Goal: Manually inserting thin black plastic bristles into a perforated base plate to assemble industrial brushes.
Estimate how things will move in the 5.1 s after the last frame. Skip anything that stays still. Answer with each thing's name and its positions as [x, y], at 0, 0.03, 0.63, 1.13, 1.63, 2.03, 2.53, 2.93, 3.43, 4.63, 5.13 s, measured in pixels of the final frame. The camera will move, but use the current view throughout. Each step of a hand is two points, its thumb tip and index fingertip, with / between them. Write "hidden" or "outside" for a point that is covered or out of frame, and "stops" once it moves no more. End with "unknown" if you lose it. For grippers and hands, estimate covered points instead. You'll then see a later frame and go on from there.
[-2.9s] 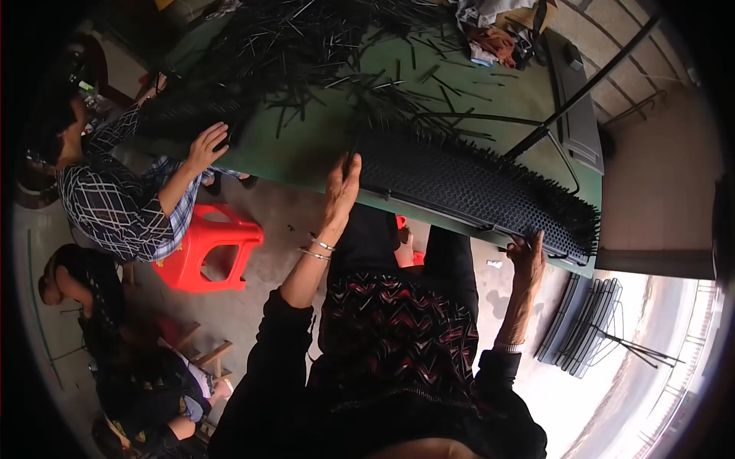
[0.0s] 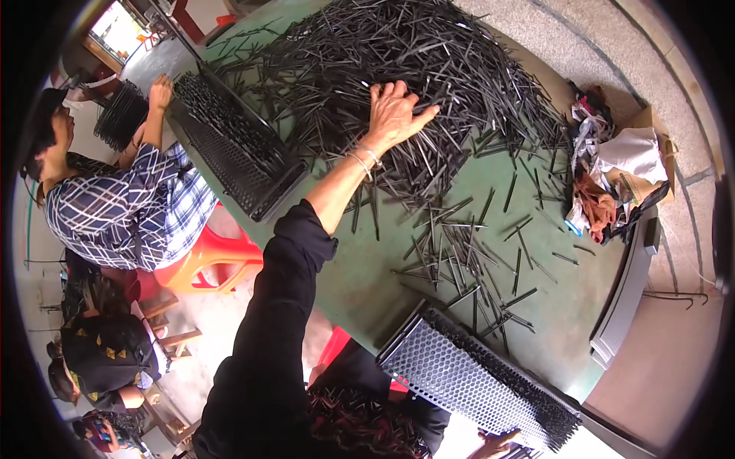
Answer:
bundle of thin black plastic bristles: hidden hidden [431, 210] [418, 241] [439, 231] [455, 227] [453, 220] [462, 207] [457, 212] [460, 198] [456, 216]
left hand: [433, 113]/[409, 105] [437, 118]/[413, 110] [479, 255]/[461, 223] [380, 237]/[378, 230] [423, 237]/[421, 241] [449, 224]/[447, 228] [455, 191]/[458, 199] [443, 174]/[451, 180] [429, 180]/[465, 184] [429, 146]/[439, 159] [445, 179]/[467, 187]
right hand: [500, 426]/[517, 431] [500, 425]/[518, 432] [512, 420]/[485, 427] [448, 263]/[484, 213] [437, 244]/[474, 193] [442, 244]/[476, 208] [448, 252]/[448, 217] [460, 226]/[485, 193] [460, 219]/[464, 198] [513, 238]/[507, 229] [466, 212]/[468, 203]

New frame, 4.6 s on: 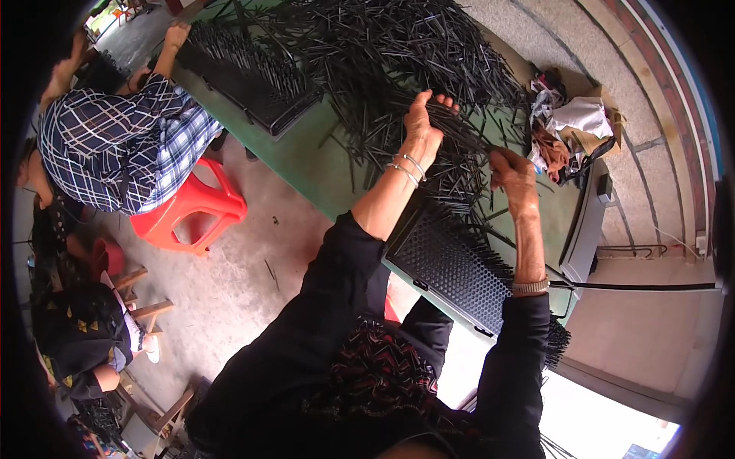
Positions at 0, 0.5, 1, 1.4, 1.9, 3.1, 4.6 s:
bundle of thin black plastic bristles: [450, 124] [446, 141] [405, 129] [405, 132] [418, 131] [422, 126] [401, 189]
left hand: [426, 87]/[433, 97] [437, 112]/[451, 123] [406, 98]/[407, 104] [396, 95]/[398, 105] [409, 98]/[411, 103] [426, 143]/[425, 129] [409, 197]/[400, 180]
right hand: [494, 150]/[487, 148] [457, 134]/[456, 129] [441, 159]/[436, 159] [422, 169]/[416, 167] [442, 146]/[437, 153] [406, 147]/[442, 116] [415, 172]/[412, 163]

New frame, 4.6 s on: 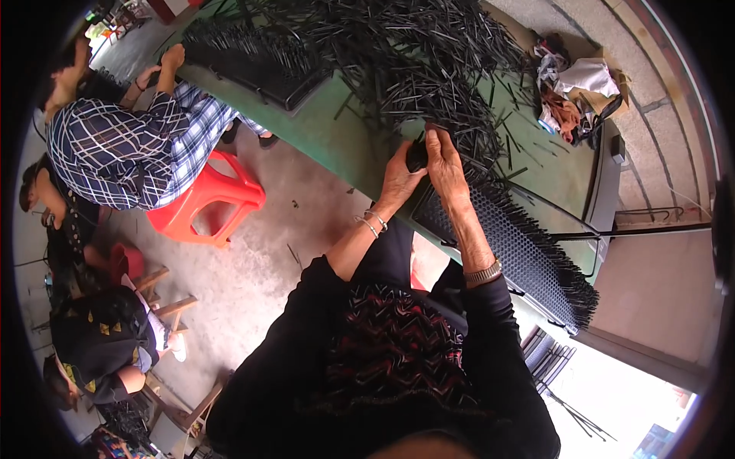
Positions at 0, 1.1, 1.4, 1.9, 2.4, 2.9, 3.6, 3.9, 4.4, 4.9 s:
bundle of thin black plastic bristles: [419, 154] [417, 193] [425, 209] [439, 212] [441, 213] [428, 215] [430, 220] stops
left hand: [428, 162]/[417, 147] [429, 181]/[438, 177] [436, 200]/[442, 203] [460, 212]/[459, 217] [460, 209]/[460, 215] [442, 205]/[448, 206] [444, 207]/[446, 214] [446, 210]/[444, 217] stops
right hand: [432, 133]/[428, 127] [486, 156]/[487, 153] [470, 164]/[472, 161] [464, 189]/[459, 187] [474, 195]/[469, 193] [502, 174]/[501, 171] [489, 171]/[490, 167] [489, 168]/[490, 164] [489, 170]/[488, 166] [474, 175]/[474, 164]

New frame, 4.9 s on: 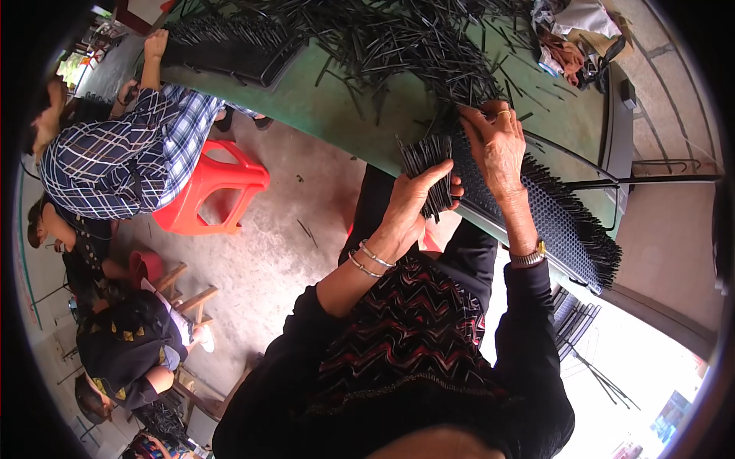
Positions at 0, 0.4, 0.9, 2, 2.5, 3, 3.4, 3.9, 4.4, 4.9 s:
bundle of thin black plastic bristles: [431, 174] [433, 177] [440, 175] [444, 179] [442, 179] [441, 180] [443, 183] [426, 178] [440, 195] [444, 199]
left hand: [447, 161]/[446, 168] [458, 168]/[459, 172] [464, 169]/[465, 172] [466, 174]/[469, 175] [466, 176]/[466, 179] [465, 178]/[466, 178] [467, 180]/[468, 183] [448, 167]/[450, 169] [461, 186]/[461, 190] [463, 190]/[467, 193]
right hand: [471, 121]/[468, 109] [454, 154]/[455, 148] [467, 153]/[467, 149] [478, 155]/[472, 153] [477, 153]/[471, 151] [480, 154]/[473, 152] [486, 162]/[481, 162] [506, 143]/[501, 139] [510, 120]/[506, 116] [508, 117]/[504, 115]

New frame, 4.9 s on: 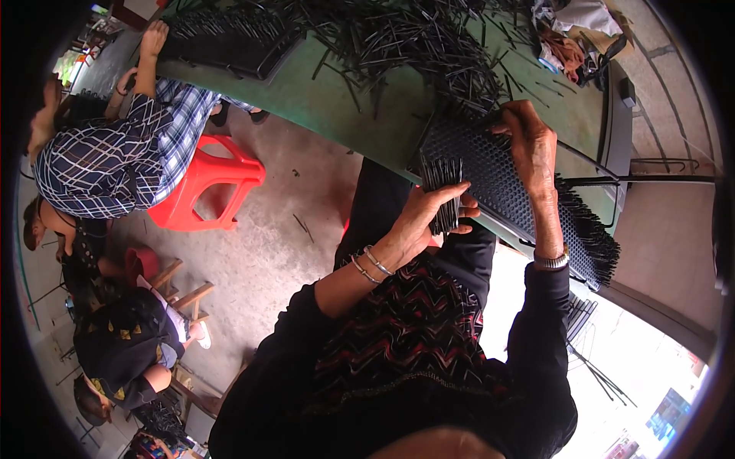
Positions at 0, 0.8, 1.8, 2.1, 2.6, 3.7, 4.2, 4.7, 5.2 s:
bundle of thin black plastic bristles: [443, 194] [441, 195] [438, 190] [437, 170] [432, 178] [442, 192] [441, 192] [445, 187] [451, 192]
left hand: [462, 185]/[467, 188] [458, 186]/[463, 190] [458, 178]/[457, 188] [463, 163]/[460, 168] [456, 172]/[454, 175] [463, 187]/[461, 195] [465, 181]/[465, 188] [463, 179]/[465, 185] [468, 187]/[472, 188]
right hand: [509, 112]/[505, 110] [506, 111]/[502, 108] [505, 110]/[501, 105] [497, 134]/[490, 132] [485, 142]/[477, 139] [482, 124]/[481, 109] [507, 140]/[506, 135] [490, 130]/[489, 119] [483, 170]/[478, 167]

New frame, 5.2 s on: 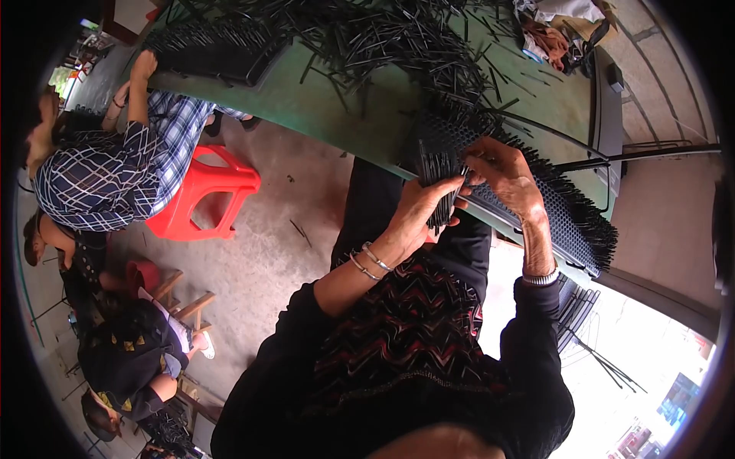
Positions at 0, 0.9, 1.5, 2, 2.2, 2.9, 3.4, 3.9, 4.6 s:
bundle of thin black plastic bristles: [441, 184] [443, 188] [445, 190] [446, 194] [448, 190] [453, 190] [458, 202] [457, 211] [459, 209]
left hand: [457, 178]/[462, 179] [462, 175]/[464, 182] [467, 179]/[470, 188] [471, 188]/[471, 190] [471, 186]/[474, 190] [474, 185]/[470, 193] [479, 204]/[476, 207] [481, 196]/[481, 198] [474, 196]/[480, 196]
right hand: [471, 160]/[466, 157] [492, 121]/[491, 113] [477, 168]/[474, 161] [483, 163]/[476, 158] [489, 160]/[479, 155] [521, 155]/[512, 157] [504, 170]/[496, 170] [516, 169]/[505, 167] [511, 128]/[508, 118]

